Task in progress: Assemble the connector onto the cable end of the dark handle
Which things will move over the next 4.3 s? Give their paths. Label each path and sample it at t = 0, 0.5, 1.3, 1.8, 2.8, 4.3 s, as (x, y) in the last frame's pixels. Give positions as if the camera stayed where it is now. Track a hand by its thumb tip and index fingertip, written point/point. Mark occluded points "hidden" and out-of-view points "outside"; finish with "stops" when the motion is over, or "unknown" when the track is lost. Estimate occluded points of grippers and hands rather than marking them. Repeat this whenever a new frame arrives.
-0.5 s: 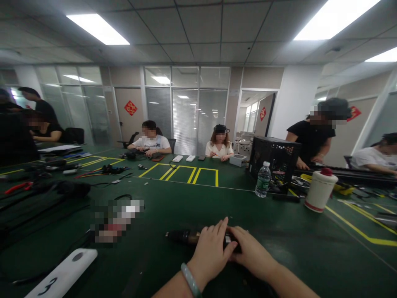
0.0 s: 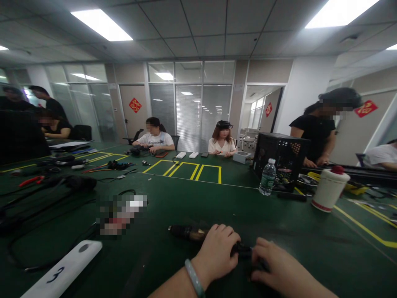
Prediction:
dark cylindrical tool handle with wired end: (200, 236) (199, 238) (200, 238) (195, 239) (201, 246) (200, 248)
left hand: (240, 255)/(241, 245) (243, 257)/(245, 249) (241, 252)/(241, 247) (234, 254)/(233, 238) (242, 252)/(244, 249) (244, 255)/(246, 257)
right hand: (260, 275)/(255, 267) (253, 267)/(252, 266) (254, 258)/(252, 258) (254, 259)/(253, 260) stops

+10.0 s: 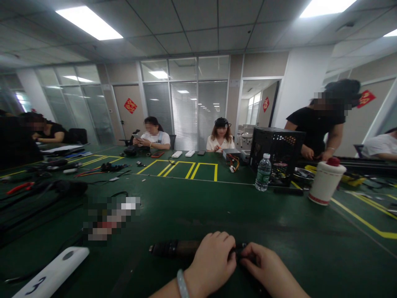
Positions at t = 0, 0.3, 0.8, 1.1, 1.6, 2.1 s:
right hand: (245, 261)/(242, 260) (246, 253)/(245, 256) (247, 254)/(246, 257) (249, 253)/(249, 257) (245, 255)/(244, 258) (244, 256)/(242, 258)

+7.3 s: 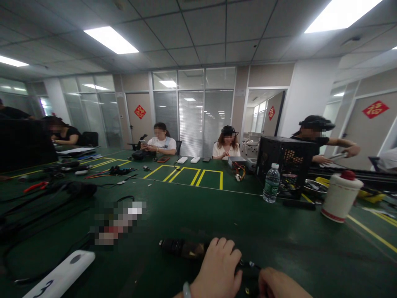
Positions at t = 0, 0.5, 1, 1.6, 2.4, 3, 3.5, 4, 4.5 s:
dark cylindrical tool handle with wired end: (197, 251) (199, 248) (199, 243) (196, 248) (193, 256) (191, 254) (195, 248) stops
left hand: (244, 272)/(243, 262) (250, 290)/(255, 260) (246, 268)/(244, 244) (245, 271)/(243, 262) (240, 267)/(240, 264) (236, 259)/(235, 255) (241, 261)/(239, 256) (239, 264)/(242, 258) (239, 265)/(240, 263)

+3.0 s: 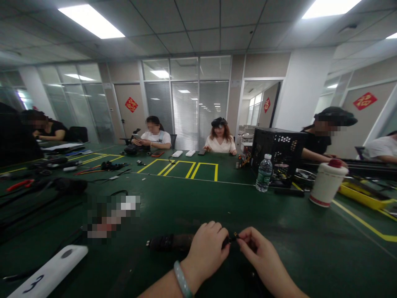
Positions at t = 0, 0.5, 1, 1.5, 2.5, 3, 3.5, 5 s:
left hand: (228, 245)/(227, 241) (233, 246)/(231, 242) (231, 249)/(234, 243) (231, 250)/(231, 248) (231, 253)/(232, 250) (232, 252)/(231, 251) (232, 254)/(233, 251) (232, 253)/(234, 249)
right hand: (240, 241)/(238, 243) (241, 250)/(240, 252) (244, 251)/(242, 252) (244, 252)/(243, 253) (242, 255)/(240, 255) (240, 253)/(238, 256) (242, 254)/(240, 257) (243, 253)/(243, 256)

